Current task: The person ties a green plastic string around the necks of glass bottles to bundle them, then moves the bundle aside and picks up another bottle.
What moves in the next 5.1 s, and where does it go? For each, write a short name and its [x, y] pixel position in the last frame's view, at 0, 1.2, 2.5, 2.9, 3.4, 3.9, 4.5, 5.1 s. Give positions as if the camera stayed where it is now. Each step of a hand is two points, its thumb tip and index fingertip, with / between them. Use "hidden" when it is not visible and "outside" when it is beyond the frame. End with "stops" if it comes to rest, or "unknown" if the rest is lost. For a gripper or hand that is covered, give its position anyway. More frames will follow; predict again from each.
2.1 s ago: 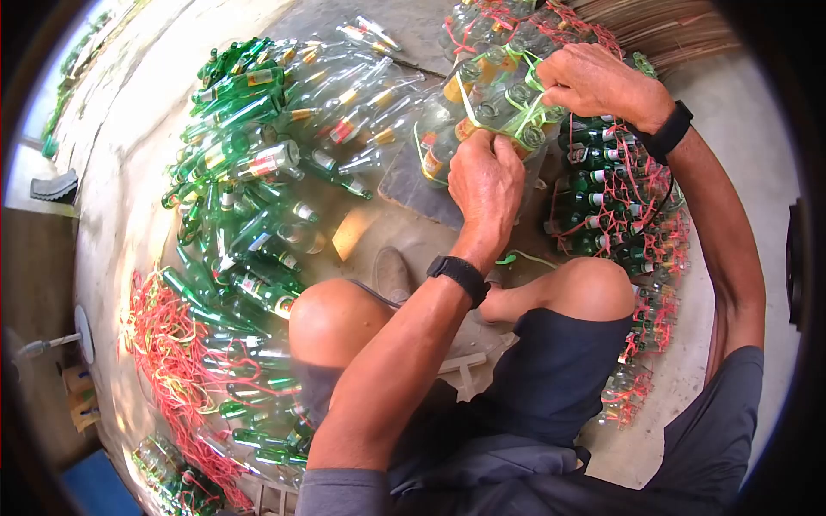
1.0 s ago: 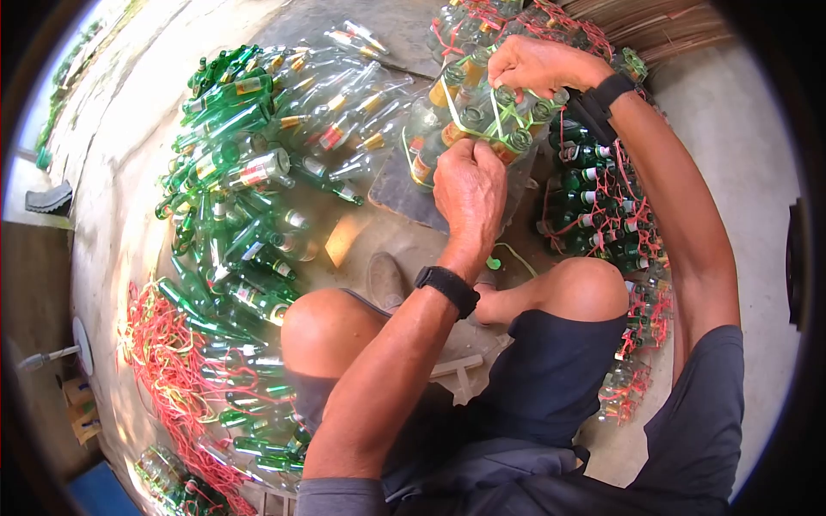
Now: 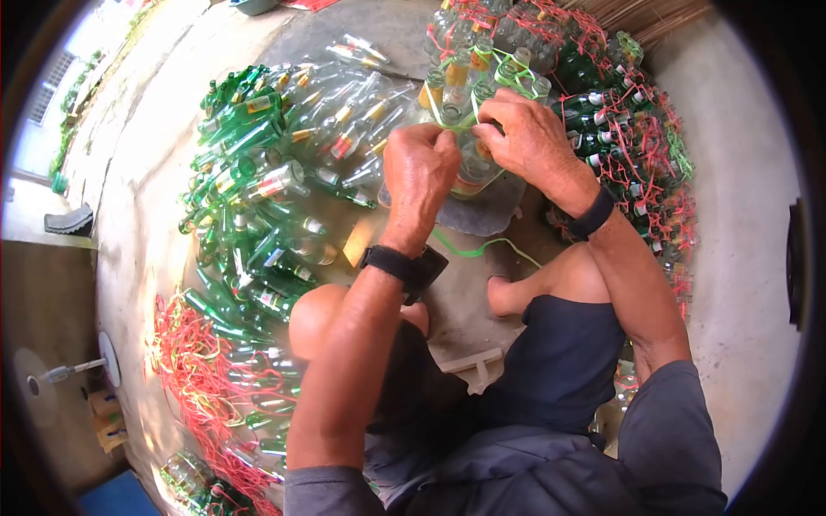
bundle of clear glass bottles: [475, 119] [488, 116] [480, 118] [486, 118] [489, 110] [487, 111] stops
green plastic string: [465, 121] [472, 105] [469, 116] [494, 116] [499, 111] [504, 113] [502, 115] [498, 116]
left hand: [443, 135]/[445, 143] [457, 90]/[452, 88] [437, 105]/[434, 107] [461, 126]/[455, 137] [501, 141]/[492, 146] [500, 140]/[491, 148] [510, 143]/[508, 143] [501, 157]/[495, 157]
right hand: [483, 126]/[491, 120] [487, 123]/[487, 127] [486, 140]/[499, 123] [519, 141]/[525, 122] [540, 134]/[542, 113] [532, 138]/[545, 125] [537, 125]/[544, 107] [539, 128]/[552, 119]

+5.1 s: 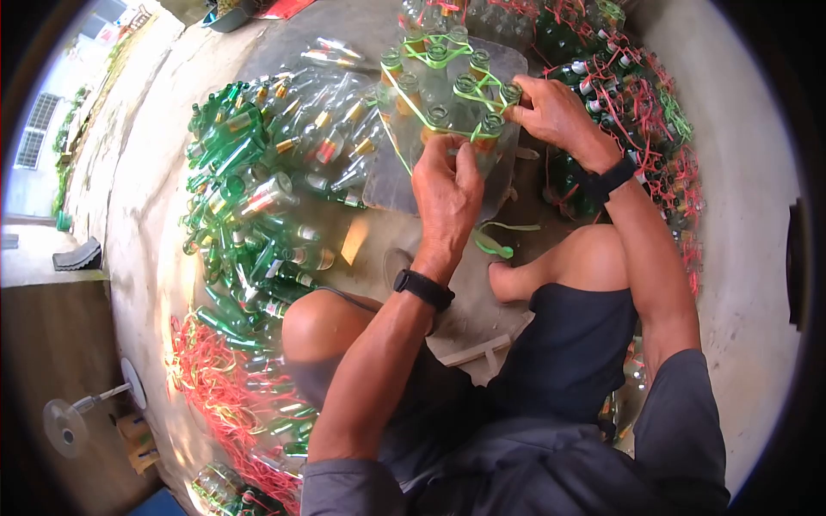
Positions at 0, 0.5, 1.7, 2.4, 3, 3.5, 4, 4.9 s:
green plastic string: [458, 103] [458, 123] [453, 121] [467, 109] [466, 106] stops
left hand: [467, 146]/[463, 145] [460, 144]/[454, 150] [450, 133]/[450, 150] [458, 132]/[463, 142] [456, 127]/[463, 140] [456, 129]/[465, 142] [460, 127]/[472, 142] [450, 138]/[455, 151]
right hand: [510, 108]/[523, 96] [500, 95]/[485, 93] [489, 106]/[483, 102] [490, 75]/[503, 64] [472, 63]/[481, 58] [460, 62]/[468, 59] [450, 63]/[458, 62] [461, 69]/[466, 73]

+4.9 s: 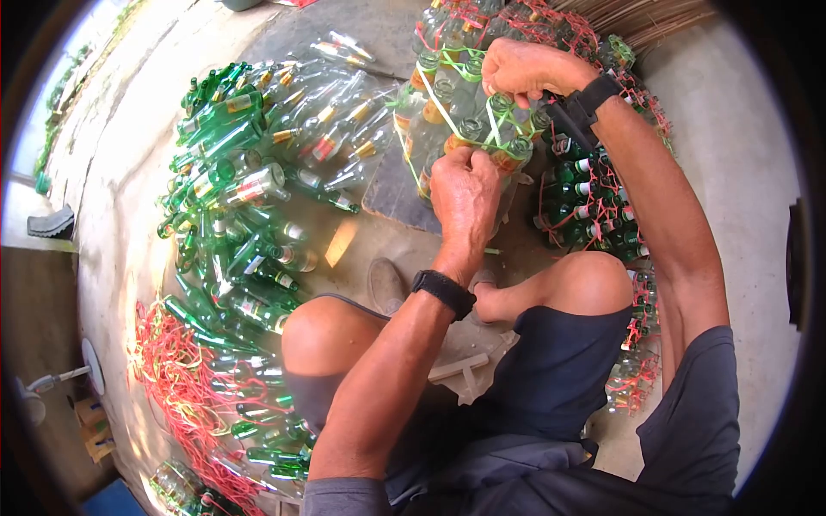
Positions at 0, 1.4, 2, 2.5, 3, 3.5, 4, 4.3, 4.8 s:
green plastic string: [490, 126] [487, 124] [490, 108] [485, 116] [478, 123] [483, 131] [482, 142] stops
left hand: [478, 155]/[478, 169] [467, 143]/[455, 146] [471, 98]/[463, 97] [453, 112]/[447, 105] [444, 118]/[437, 132] [448, 123]/[446, 138] [512, 152]/[511, 169] [512, 158]/[512, 165] [491, 162]/[487, 167]
right hand: [496, 89]/[499, 93] [492, 136]/[510, 92] [498, 141]/[508, 102] [497, 143]/[510, 100] [514, 147]/[526, 134] [506, 153]/[516, 134] [544, 135]/[539, 110] [547, 133]/[541, 110] [566, 119]/[550, 101]

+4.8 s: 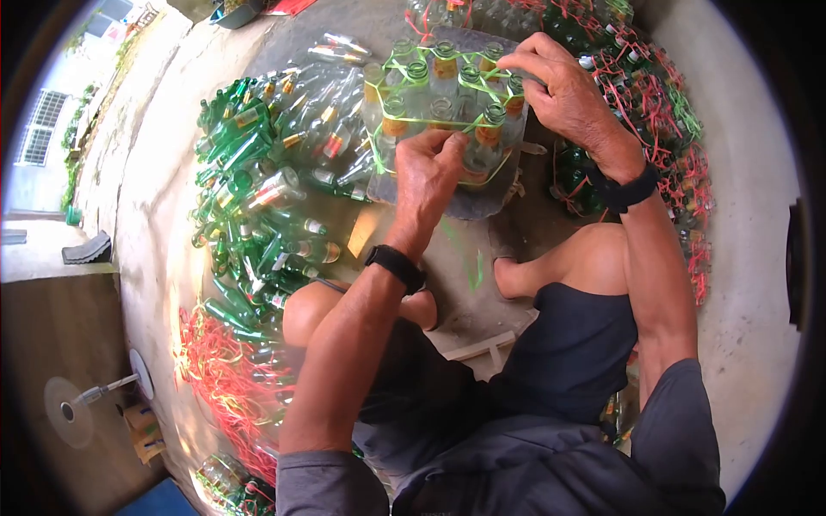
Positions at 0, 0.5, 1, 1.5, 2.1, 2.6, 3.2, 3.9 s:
green plastic string: [452, 121] [449, 121] [445, 121] [445, 120] [449, 116] [473, 105] [469, 95] [464, 95]
left hand: [462, 136]/[464, 141] [454, 130]/[450, 136] [452, 132]/[449, 132] [452, 131]/[450, 133] [453, 127]/[451, 143] [463, 120]/[465, 142] [461, 120]/[465, 139] [460, 119]/[468, 136]
right hand: [529, 78]/[507, 62] [481, 110]/[465, 114] [483, 118]/[473, 125] [483, 120]/[474, 128] [484, 104]/[482, 100] [502, 72]/[505, 58] [472, 53]/[477, 45] [461, 59]/[465, 58]

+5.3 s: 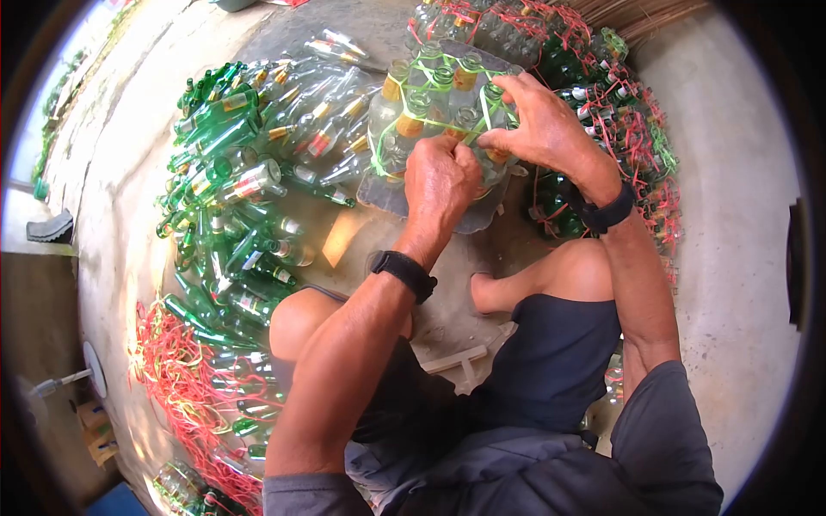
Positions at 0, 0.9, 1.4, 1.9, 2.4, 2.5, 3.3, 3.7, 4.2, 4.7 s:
bundle of clear glass bottles: [443, 114] [455, 120] [459, 124] [455, 126] [452, 122] [451, 121] [455, 123] [451, 122] [445, 122] [440, 122]
green plastic string: [478, 124] [480, 118] [484, 111] [476, 112] [479, 113] [479, 112] [465, 125] [453, 124] [434, 120] [432, 122]
left hand: [462, 150]/[463, 160] [462, 141]/[455, 148] [468, 92]/[458, 92] [440, 98]/[432, 92] [439, 114]/[429, 113] [437, 117]/[428, 119] [437, 133]/[431, 129] [437, 133]/[435, 136] [428, 132]/[424, 147] [429, 128]/[428, 150]
right hand: [491, 129]/[502, 82] [495, 126]/[498, 80] [500, 130]/[498, 82] [489, 134]/[497, 79] [487, 133]/[496, 80] [488, 132]/[496, 79] [494, 129]/[499, 82] [500, 122]/[499, 83] [452, 114]/[448, 116] [454, 119]/[442, 125]

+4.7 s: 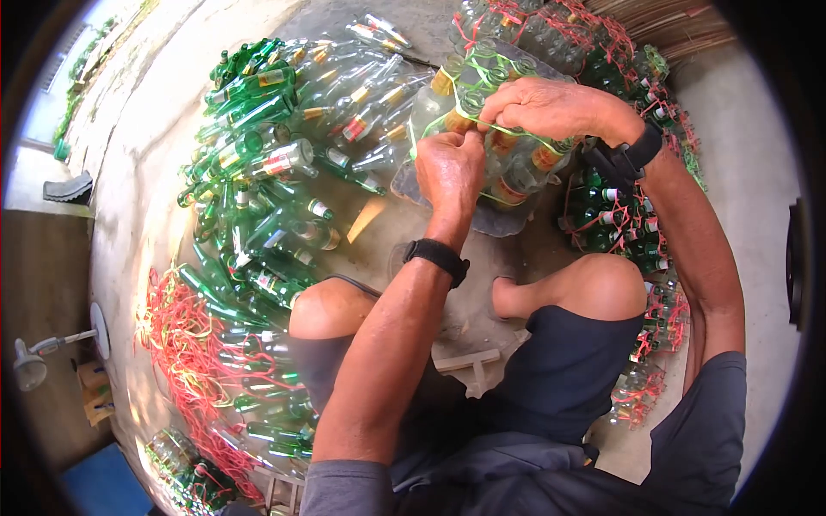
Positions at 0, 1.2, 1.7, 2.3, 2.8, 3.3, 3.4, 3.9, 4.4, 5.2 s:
green plastic string: [480, 121] [497, 106] [497, 103] [496, 101] [492, 104] [490, 107] [491, 106] [489, 107] [490, 105] [497, 95]
left hand: [477, 127]/[472, 149] [485, 126]/[490, 135] [488, 125]/[490, 131] [487, 123]/[492, 134] [487, 126]/[493, 134] [476, 134]/[488, 140] [476, 133]/[488, 141] [469, 133]/[476, 149] [465, 138]/[473, 150] [473, 118]/[466, 127]
right hand: [504, 121]/[489, 126] [526, 77]/[532, 74] [519, 62]/[523, 59] [507, 55]/[507, 52] [496, 53]/[504, 58] [502, 62]/[499, 66] [499, 62]/[495, 55] [509, 124]/[510, 116] [507, 121]/[510, 112] [519, 115]/[515, 104]

